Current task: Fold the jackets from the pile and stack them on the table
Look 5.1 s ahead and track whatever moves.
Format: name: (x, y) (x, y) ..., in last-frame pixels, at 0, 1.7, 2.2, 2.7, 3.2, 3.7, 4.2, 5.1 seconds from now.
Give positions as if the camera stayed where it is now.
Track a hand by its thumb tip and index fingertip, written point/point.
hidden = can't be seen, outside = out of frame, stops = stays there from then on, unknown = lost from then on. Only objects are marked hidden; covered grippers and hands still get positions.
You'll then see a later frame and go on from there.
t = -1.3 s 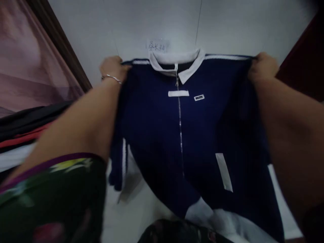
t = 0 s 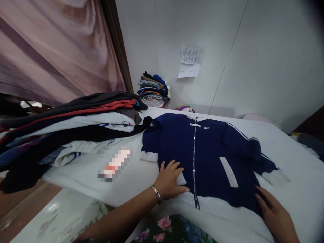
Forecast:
navy zip jacket with white trim: (197, 162) (192, 163) (192, 162) (190, 156) (192, 158) (191, 158) (192, 156) (194, 160)
left hand: (187, 189)/(184, 169) (139, 150)/(138, 152) (145, 141)/(146, 140) (121, 89)/(121, 91) (171, 138)/(168, 131) (166, 132)/(163, 129) (164, 131)/(164, 131) (154, 145)/(150, 142)
right hand: (255, 194)/(252, 187) (239, 192)/(233, 181) (184, 167)/(182, 157) (183, 167)/(181, 158) (186, 171)/(184, 160) (272, 168)/(279, 168) outside (251, 183)/(254, 174)

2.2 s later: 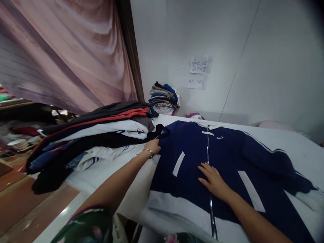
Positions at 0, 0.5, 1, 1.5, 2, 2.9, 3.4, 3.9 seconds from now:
navy zip jacket with white trim: (209, 172) (207, 166) (207, 167) (206, 168) (207, 166) (211, 170) (208, 171) (207, 169)
left hand: (158, 148)/(159, 147) (139, 98)/(138, 100) (184, 145)/(180, 138) (178, 139)/(175, 135) (177, 138)/(176, 138) (167, 152)/(163, 149) (162, 148)/(160, 153) (166, 137)/(164, 137)
right hand: (200, 177)/(197, 167) (199, 177)/(196, 167) (203, 182)/(199, 169) (309, 185)/(319, 186) outside (284, 202)/(285, 192) unknown

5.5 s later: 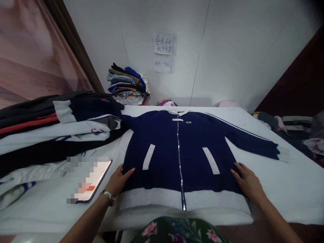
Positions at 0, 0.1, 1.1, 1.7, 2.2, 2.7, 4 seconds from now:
navy zip jacket with white trim: (180, 155) (180, 155) (177, 153) (175, 150) (175, 148) (176, 150) (182, 156)
left hand: (134, 167)/(131, 164) (133, 170)/(129, 162) (168, 139)/(163, 133) (165, 139)/(162, 133) (164, 139)/(161, 132) (166, 139)/(162, 133) (205, 118)/(202, 118)
right hand: (232, 170)/(232, 163) (235, 173)/(232, 165) (177, 133)/(178, 127) (220, 139)/(218, 137) (269, 148)/(278, 152) (273, 135)/(279, 132) (229, 162)/(229, 150)

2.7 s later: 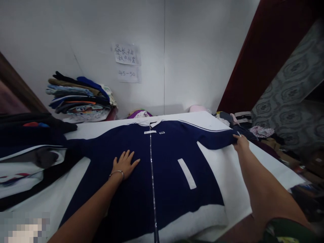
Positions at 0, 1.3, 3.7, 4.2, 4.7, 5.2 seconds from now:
navy zip jacket with white trim: (152, 170) (156, 179) (141, 181) (140, 183) stops
left hand: (138, 160)/(133, 152) (174, 130)/(172, 131) (152, 208)/(170, 200) (164, 208)/(175, 193) (179, 224)/(180, 197) (160, 180)/(156, 165)
right hand: (231, 133)/(235, 130) (203, 171)/(202, 157) (181, 188)/(182, 167) (178, 174)/(175, 162) (169, 187)/(168, 175) (159, 164)/(161, 152)

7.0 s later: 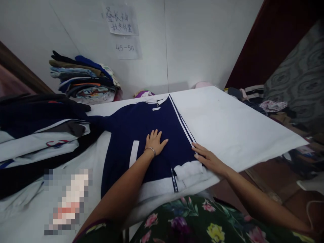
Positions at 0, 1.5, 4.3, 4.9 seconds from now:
navy zip jacket with white trim: (151, 145) (150, 146) (153, 149) (155, 152)
left hand: (167, 139)/(161, 132) (167, 163)/(176, 162) (131, 132)/(132, 130) (134, 138)/(142, 137)
right hand: (195, 155)/(190, 147) (177, 137)/(178, 128) (178, 158)/(174, 148) (149, 126)/(139, 122)

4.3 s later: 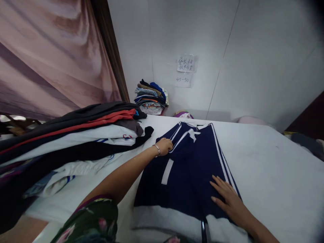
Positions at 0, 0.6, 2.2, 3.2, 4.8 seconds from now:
navy zip jacket with white trim: (186, 172) (187, 176) (202, 169) (206, 172) (203, 174)
left hand: (172, 146)/(173, 145) (173, 153)/(179, 155) (201, 175)/(199, 167) (177, 182)/(174, 174) (180, 188)/(173, 189)
right hand: (213, 198)/(209, 182) (189, 148)/(181, 140) unknown

